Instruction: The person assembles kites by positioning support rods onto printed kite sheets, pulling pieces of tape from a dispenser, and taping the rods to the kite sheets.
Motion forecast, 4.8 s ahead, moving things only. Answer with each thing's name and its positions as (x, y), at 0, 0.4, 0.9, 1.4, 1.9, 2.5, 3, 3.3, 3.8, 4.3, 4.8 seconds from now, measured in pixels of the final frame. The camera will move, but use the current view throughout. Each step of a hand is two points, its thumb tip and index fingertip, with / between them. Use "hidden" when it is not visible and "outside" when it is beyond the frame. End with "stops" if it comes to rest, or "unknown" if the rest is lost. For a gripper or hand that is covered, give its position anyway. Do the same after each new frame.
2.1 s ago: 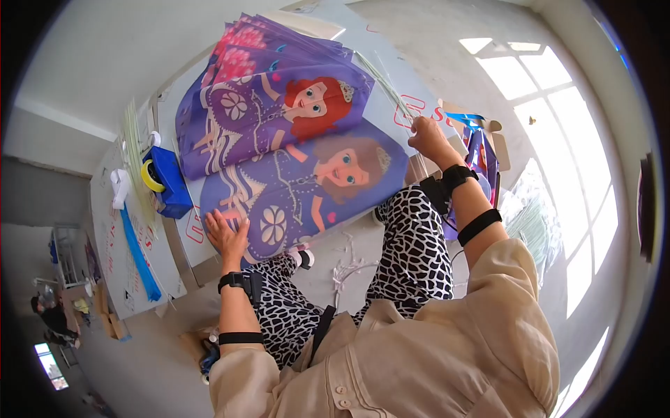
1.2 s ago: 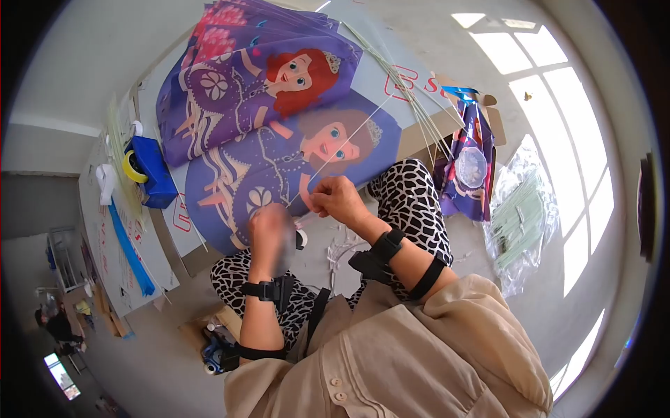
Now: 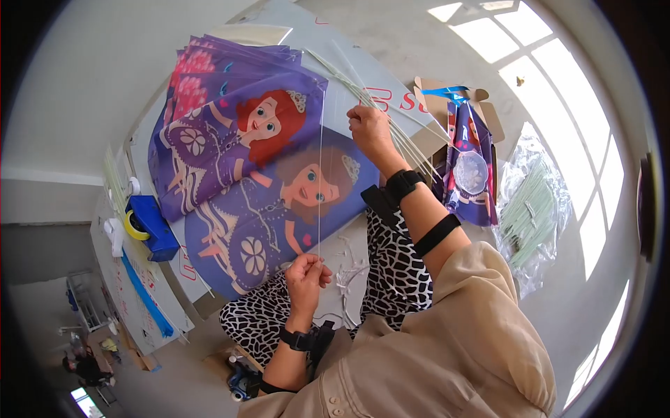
thin white kite rod: (320, 178) (266, 195) (288, 178) (305, 204) (322, 220) (310, 234) (294, 247) (293, 249) (289, 260) (290, 211) (290, 196)
left hand: (318, 262)/(322, 262) (290, 279)/(293, 278) (306, 271)/(307, 269) (289, 302)/(291, 301) (292, 310)/(293, 308) (273, 316)/(273, 312) (249, 320)/(251, 316) (254, 322)/(257, 320) (256, 326)/(258, 323) (237, 263)/(237, 260) (235, 228)/(236, 225)
right hand: (354, 119)/(352, 117) (323, 108)/(306, 99) (313, 112)/(312, 110) (352, 129)/(347, 124) (354, 139)/(348, 132) (348, 147)/(345, 136) (339, 167)/(334, 156) (341, 171)/(338, 164) (335, 177)/(332, 169) (285, 217)/(285, 217) (292, 202)/(291, 198)

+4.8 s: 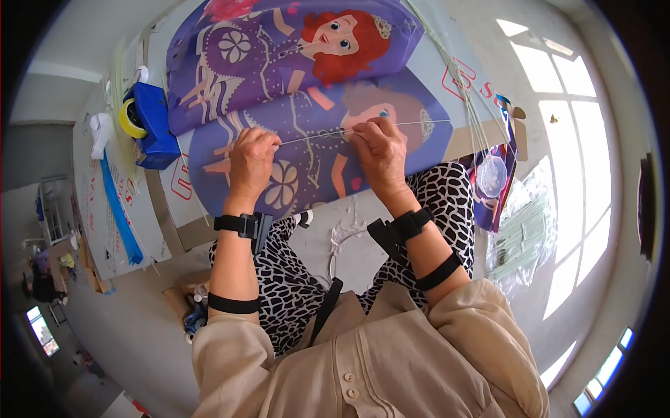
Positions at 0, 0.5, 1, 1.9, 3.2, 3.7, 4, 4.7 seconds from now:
thin white kite rod: (361, 129) (365, 131) (361, 130) (350, 130) (332, 130) stops
long strip of clear tape: hidden hidden hidden hidden (174, 172) (175, 181) (176, 184) (189, 238)
left hand: (272, 146)/(275, 142) (278, 146)/(279, 141) (272, 146)/(274, 142) (270, 147)/(273, 142) (191, 181)/(188, 188) (196, 206)/(192, 210) (203, 202)/(198, 207) (243, 312)/(242, 311)
right hand: (359, 136)/(360, 131) (352, 136)/(350, 127) (347, 134)/(347, 128) (356, 132)/(354, 128) (227, 240)/(229, 238) (220, 230)/(224, 228) (218, 239)/(221, 236) (206, 253)/(210, 256)

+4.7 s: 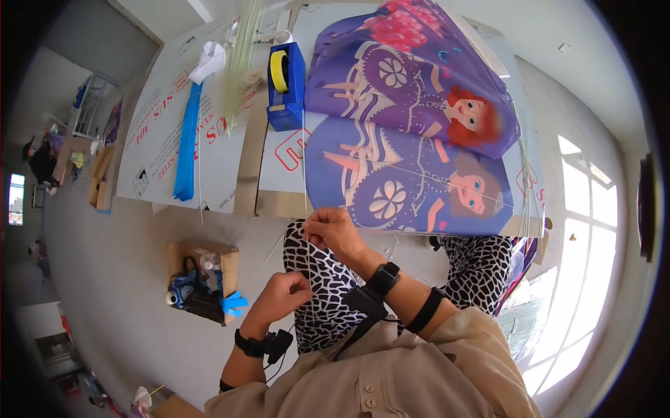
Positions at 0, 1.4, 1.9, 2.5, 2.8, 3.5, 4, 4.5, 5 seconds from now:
long strip of clear tape: (293, 204) (295, 293) (289, 256) (279, 223) (275, 224) (308, 216) (448, 249) (457, 194) (452, 183)
left hand: (310, 295)/(306, 294) (300, 337)/(299, 342) (289, 340)/(285, 344) (288, 342)/(285, 345) (281, 339)/(278, 344) (264, 333)/(260, 333) (299, 274)/(294, 271) (331, 166)/(330, 165) (335, 144)/(335, 143)
right hand: (304, 225)/(305, 230) (292, 241)/(293, 245) (295, 170)/(297, 176) (281, 114)/(284, 116) (284, 127)/(286, 132) (360, 117)/(366, 113) (532, 236)/(535, 235) (516, 209)/(517, 214) (512, 207)/(513, 211)

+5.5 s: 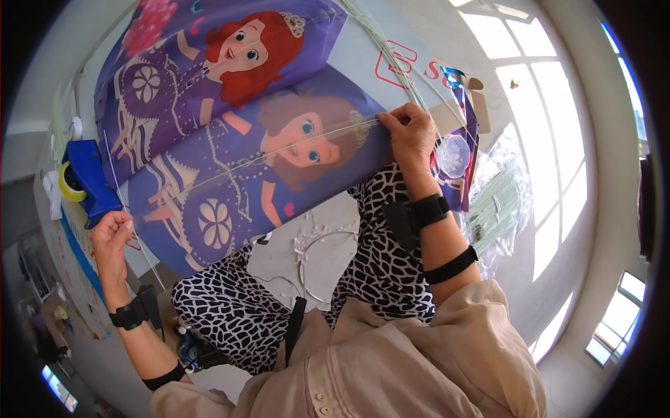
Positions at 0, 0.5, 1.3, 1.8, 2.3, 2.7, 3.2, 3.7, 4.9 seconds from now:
thin white kite rod: (274, 150) (262, 156) (261, 156) (261, 156) (266, 154) (257, 158) (268, 153) (323, 126) (320, 127)
purple princess kite sheet: (243, 167) (243, 167) (243, 167) (243, 167) (243, 167) (243, 167) (233, 165) (218, 148) (298, 135)
long strip of clear tape: (251, 160) (243, 163) (247, 162) (248, 160) (257, 158) (254, 161) (270, 155) hidden hidden
left hand: (128, 222)/(129, 219) (149, 209)/(145, 214) (158, 204)/(151, 210) (156, 201)/(145, 205) (236, 207)/(199, 181) (343, 175)/(319, 128) (371, 106)/(384, 87) (389, 106)/(392, 98) (394, 102)/(394, 99)
right hand: (382, 116)/(391, 122) (383, 112)/(395, 119) (385, 111)/(396, 118) (385, 111)/(396, 118) (380, 116)/(394, 124) (379, 117)/(392, 124) (392, 120)/(395, 120) (391, 115)/(397, 111) (399, 112)/(403, 114)

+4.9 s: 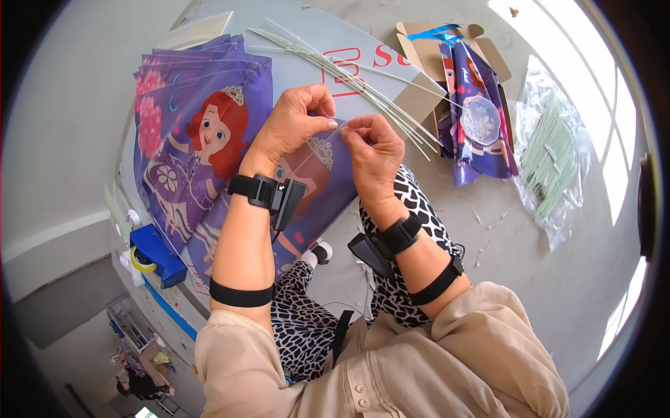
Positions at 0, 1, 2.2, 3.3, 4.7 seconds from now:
thin white kite rod: (306, 162) (310, 158) (265, 216) (243, 177) hidden
purple princess kite sheet: (298, 172) (305, 182) (253, 218) (242, 198) (246, 198)
left hand: (335, 123)/(332, 120) (335, 119)/(328, 122) (300, 262)/(277, 253) (174, 111)/(175, 101) (157, 284)/(159, 287)
right hand: (345, 129)/(350, 129) (340, 120)/(348, 129) (275, 204)/(280, 225) (285, 110)/(284, 99) (309, 76)/(308, 79)

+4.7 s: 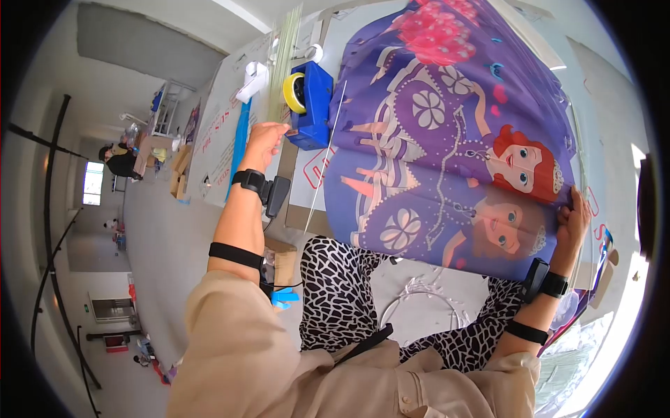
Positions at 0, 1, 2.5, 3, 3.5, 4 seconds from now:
purple princess kite sheet: (442, 172) (442, 174) (507, 213) (503, 214) (507, 209) (517, 212)
short piece of clear tape: (290, 131) (292, 141) (580, 187) (574, 187) (576, 187) (580, 190)
left hand: (288, 126)/(284, 130) (293, 142)/(285, 147) (576, 187)/(576, 183) (572, 186)/(573, 182) (575, 181)/(570, 177) (581, 188)/(585, 187)

